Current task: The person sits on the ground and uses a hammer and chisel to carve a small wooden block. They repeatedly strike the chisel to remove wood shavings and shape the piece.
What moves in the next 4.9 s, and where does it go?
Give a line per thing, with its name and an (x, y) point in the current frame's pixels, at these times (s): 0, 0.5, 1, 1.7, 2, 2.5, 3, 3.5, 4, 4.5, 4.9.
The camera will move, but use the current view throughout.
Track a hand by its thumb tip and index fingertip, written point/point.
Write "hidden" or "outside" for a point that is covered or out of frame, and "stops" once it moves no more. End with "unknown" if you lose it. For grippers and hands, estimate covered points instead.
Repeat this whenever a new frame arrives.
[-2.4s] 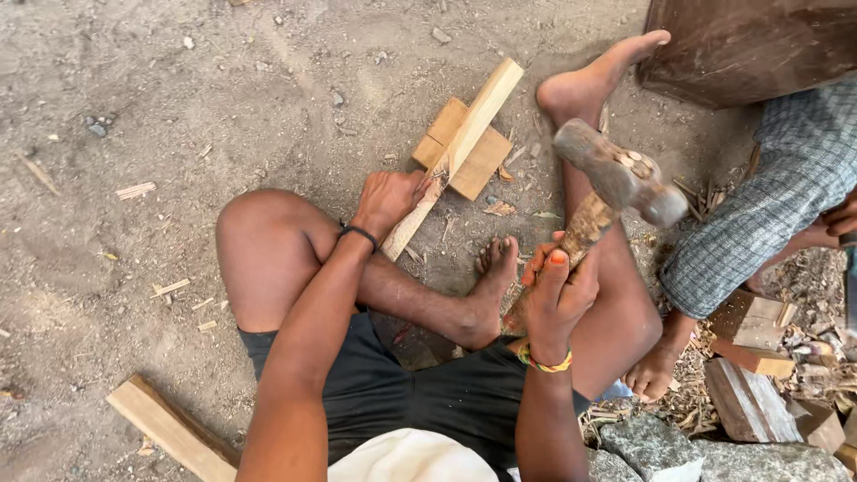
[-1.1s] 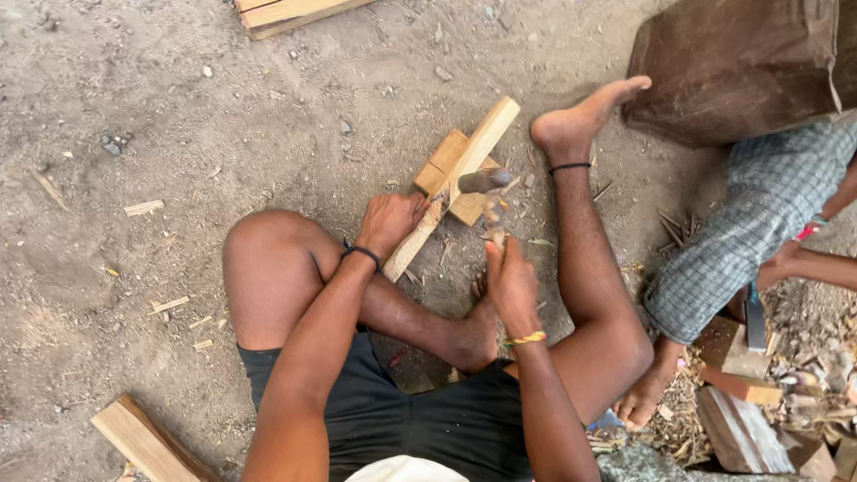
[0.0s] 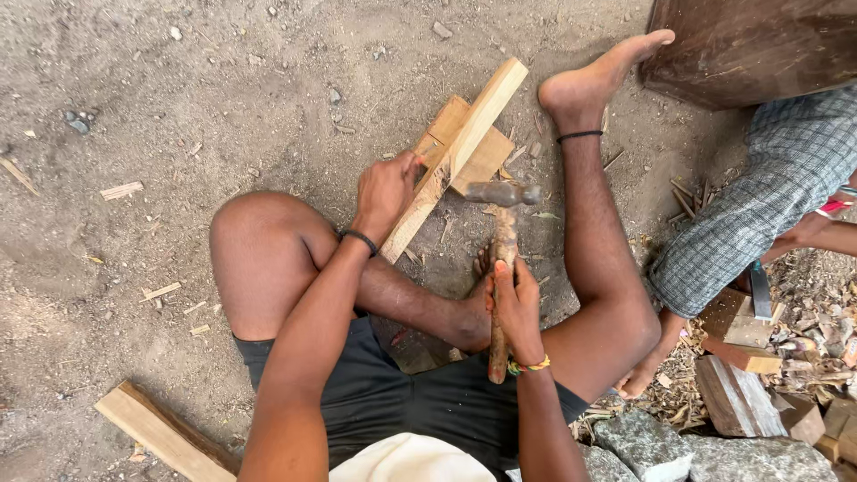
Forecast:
hammer with wooden handle: (505, 245) (576, 219) (479, 196) (639, 209) (522, 197) (525, 225) (489, 239) (497, 236) (497, 232) (515, 243) (533, 245)
pale notched wooden stick: (454, 159) (453, 154) (457, 155) (448, 156) (449, 151) (448, 161) (454, 160) (450, 171) (461, 178) (463, 182) (458, 176)
small thin metal chisel: (418, 155) (431, 171) (433, 171) (424, 172) (426, 170) (429, 163) hidden hidden hidden (439, 187) (442, 187)
left hand: (417, 166)/(416, 169) (427, 170)/(413, 174) (430, 177)/(419, 182) (421, 175)/(408, 179) (425, 170)/(411, 177) (424, 165)/(409, 169) (446, 195)/(417, 181) (437, 208)/(421, 203) (431, 186)/(423, 187) (434, 189)/(423, 189) (433, 194)/(425, 193)
right hand: (499, 261)/(490, 269) (555, 242)/(548, 238) (473, 218)/(494, 217) (600, 243)/(597, 214) (498, 218)/(517, 203) (507, 230)/(508, 241) (470, 242)/(477, 251) (477, 238)/(482, 245) (485, 227)/(485, 236) (503, 247)/(507, 246) (516, 263)/(536, 239)

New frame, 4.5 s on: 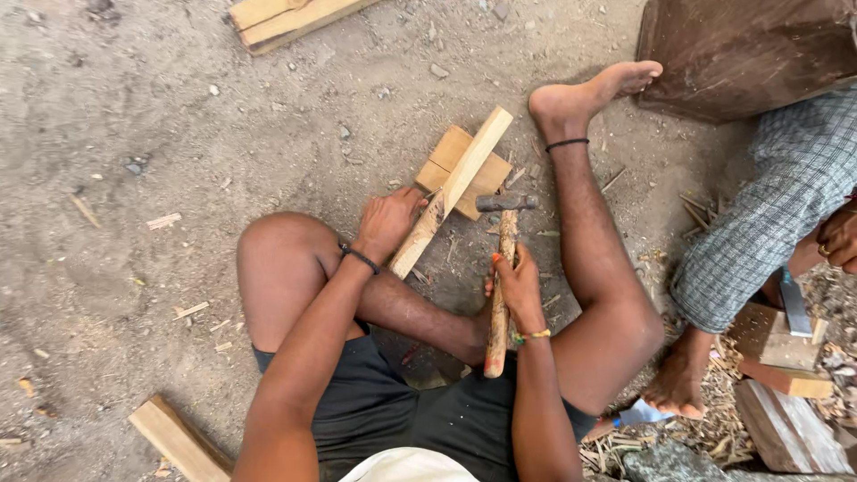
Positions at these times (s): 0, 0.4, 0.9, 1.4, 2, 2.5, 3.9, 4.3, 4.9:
hammer with wooden handle: (508, 250) (521, 249) (524, 238) (485, 223) (464, 227) (503, 239) (507, 248) (508, 245) (501, 247)
small thin metal chisel: (428, 197) (434, 198) (436, 207) (436, 202) (435, 205) (434, 212) stops
left hand: (423, 198)/(413, 199) (425, 204)/(418, 205) (431, 209)/(419, 215) (430, 210)/(419, 213) (429, 209)/(418, 214) (431, 216)/(417, 221) (440, 222)/(425, 228) (440, 217)/(425, 222) (435, 215)/(420, 223)
right hand: (495, 255)/(500, 254) (505, 267)/(524, 243) (502, 257)/(531, 233) (477, 253)/(498, 225) (468, 253)/(485, 227) (485, 257)/(511, 236) (488, 266)/(514, 246) stops

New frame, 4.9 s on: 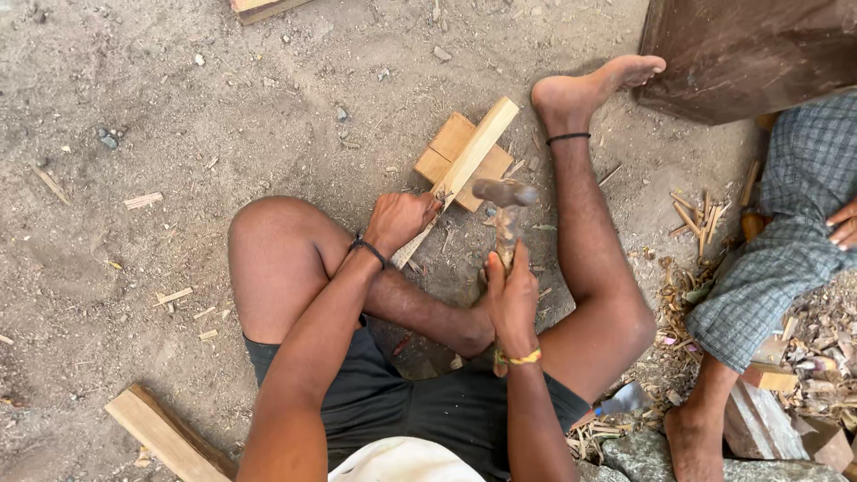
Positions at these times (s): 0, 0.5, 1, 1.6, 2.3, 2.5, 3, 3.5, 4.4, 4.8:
hammer with wooden handle: (505, 238) (481, 219) (528, 232) (520, 230) (481, 218) (505, 226) (482, 217) (545, 229) stops
right hand: (494, 253)/(518, 236) (477, 243)/(496, 222) (507, 246)/(536, 225) (507, 249)/(528, 225) (473, 242)/(491, 224) (496, 245)/(513, 228) (477, 235)/(496, 219) (534, 246)/(539, 227) (545, 251)/(541, 243) (533, 251)/(542, 239)

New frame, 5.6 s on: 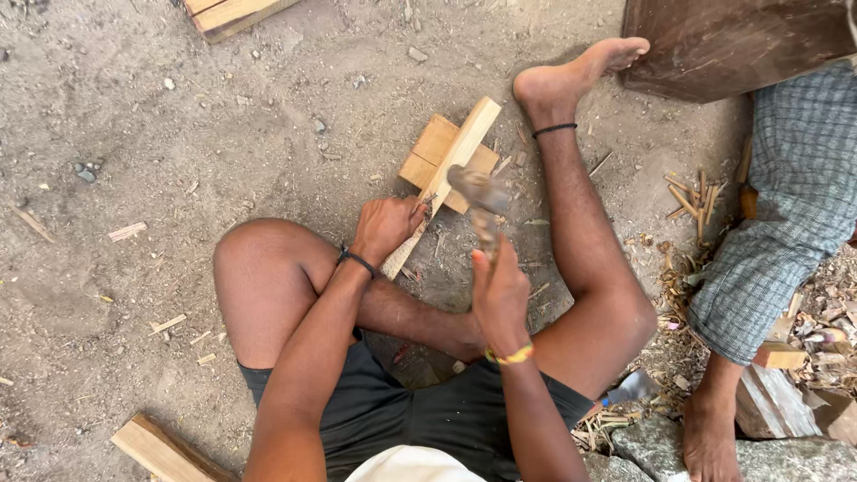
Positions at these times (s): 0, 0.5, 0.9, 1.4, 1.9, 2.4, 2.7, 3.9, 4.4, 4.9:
hammer with wooden handle: (485, 230) (522, 237) (461, 232) (518, 232) (480, 234) (473, 220) (501, 231) (504, 218) (525, 214) (528, 215)
right hand: (478, 254)/(498, 234) (514, 259)/(516, 249) (462, 254)/(478, 238) (509, 254)/(518, 236) (480, 258)/(489, 245) (480, 243)/(494, 232) (497, 252)/(503, 244) (499, 238)/(495, 235) (514, 236)/(517, 224) (523, 234)/(514, 233)

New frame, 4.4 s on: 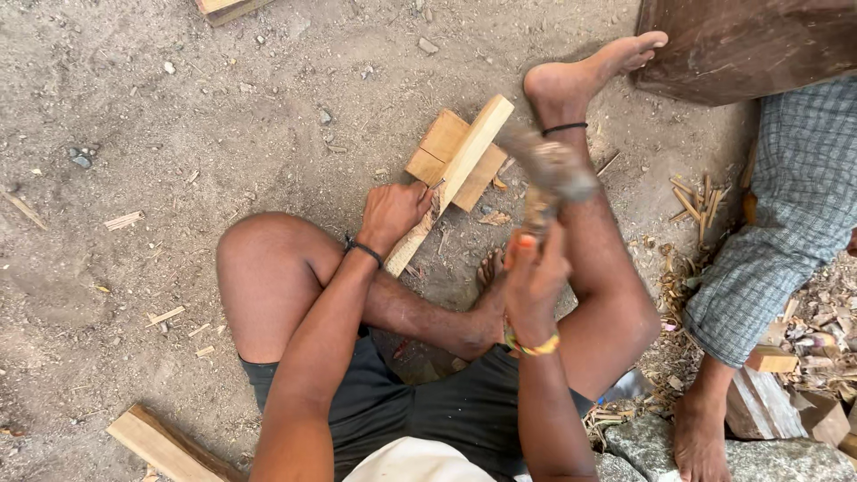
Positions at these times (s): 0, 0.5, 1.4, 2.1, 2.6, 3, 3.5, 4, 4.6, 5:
hammer with wooden handle: (537, 214) (540, 216) (501, 223) (477, 228) (504, 226) (492, 235) (479, 219) (495, 250) (479, 260) (488, 254)
pale notched wooden stick: (449, 183) (448, 181) (449, 176) (451, 181) (449, 182) (447, 181) (447, 179) (439, 189) (433, 202) (427, 198)
small thin metal chisel: (435, 189) (435, 189) (437, 183) (439, 193) (439, 192) (440, 198) (440, 196) (408, 182) (403, 200) (400, 212)
left hand: (430, 192)/(415, 200) (434, 194)/(418, 201) (437, 189)/(420, 196) (439, 194)/(423, 198) (436, 200)/(420, 206) (440, 198)/(424, 203) (438, 200)/(420, 205) (414, 183)/(398, 186) (425, 205)/(396, 190) (412, 217)/(391, 210)
right hand: (525, 237)/(527, 224) (535, 235)/(524, 233) (501, 244)/(495, 241) (481, 251)/(481, 257) (494, 244)/(499, 236) (495, 251)/(488, 253) (485, 243)/(492, 236) (492, 247)/(488, 261) (464, 255)/(466, 262) (473, 248)/(475, 251)

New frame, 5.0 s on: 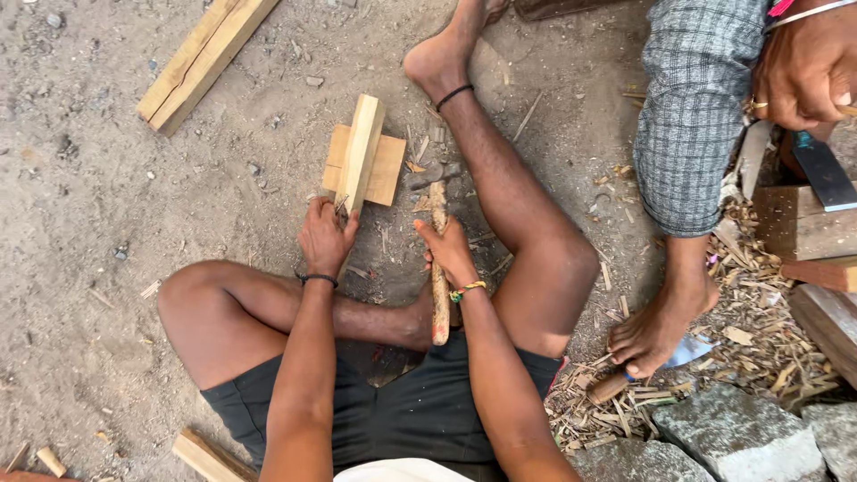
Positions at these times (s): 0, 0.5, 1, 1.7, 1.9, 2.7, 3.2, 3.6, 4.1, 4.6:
hammer with wooden handle: (439, 225) (435, 227) (431, 220) (442, 218) (444, 221) (424, 213) (388, 211) (353, 194) (392, 183) (381, 190)
pale notched wooden stick: (351, 187) (351, 185) (341, 184) (341, 171) (337, 172) (337, 172) (346, 169) stops
small thin metal chisel: (340, 208) (348, 204) (342, 204) (341, 184) (332, 185) (348, 177) (357, 190) (360, 188) stops
left hand: (352, 209)/(333, 208) (354, 210)/(339, 211) (349, 214)/(334, 213) (339, 195)/(333, 199) (327, 191)/(325, 198) (341, 186)/(340, 196) (350, 195)/(346, 205) (353, 196)/(351, 206) (353, 195)/(350, 203) (358, 202)/(354, 211)
right hand: (416, 222)/(427, 225) (410, 224)/(426, 229) (408, 215)/(421, 222) (424, 204)/(433, 214) (427, 203)/(433, 214) (410, 220)/(417, 214) (376, 229)/(391, 202) (352, 211)/(361, 188) (379, 205)/(387, 203) (369, 212)/(383, 189)

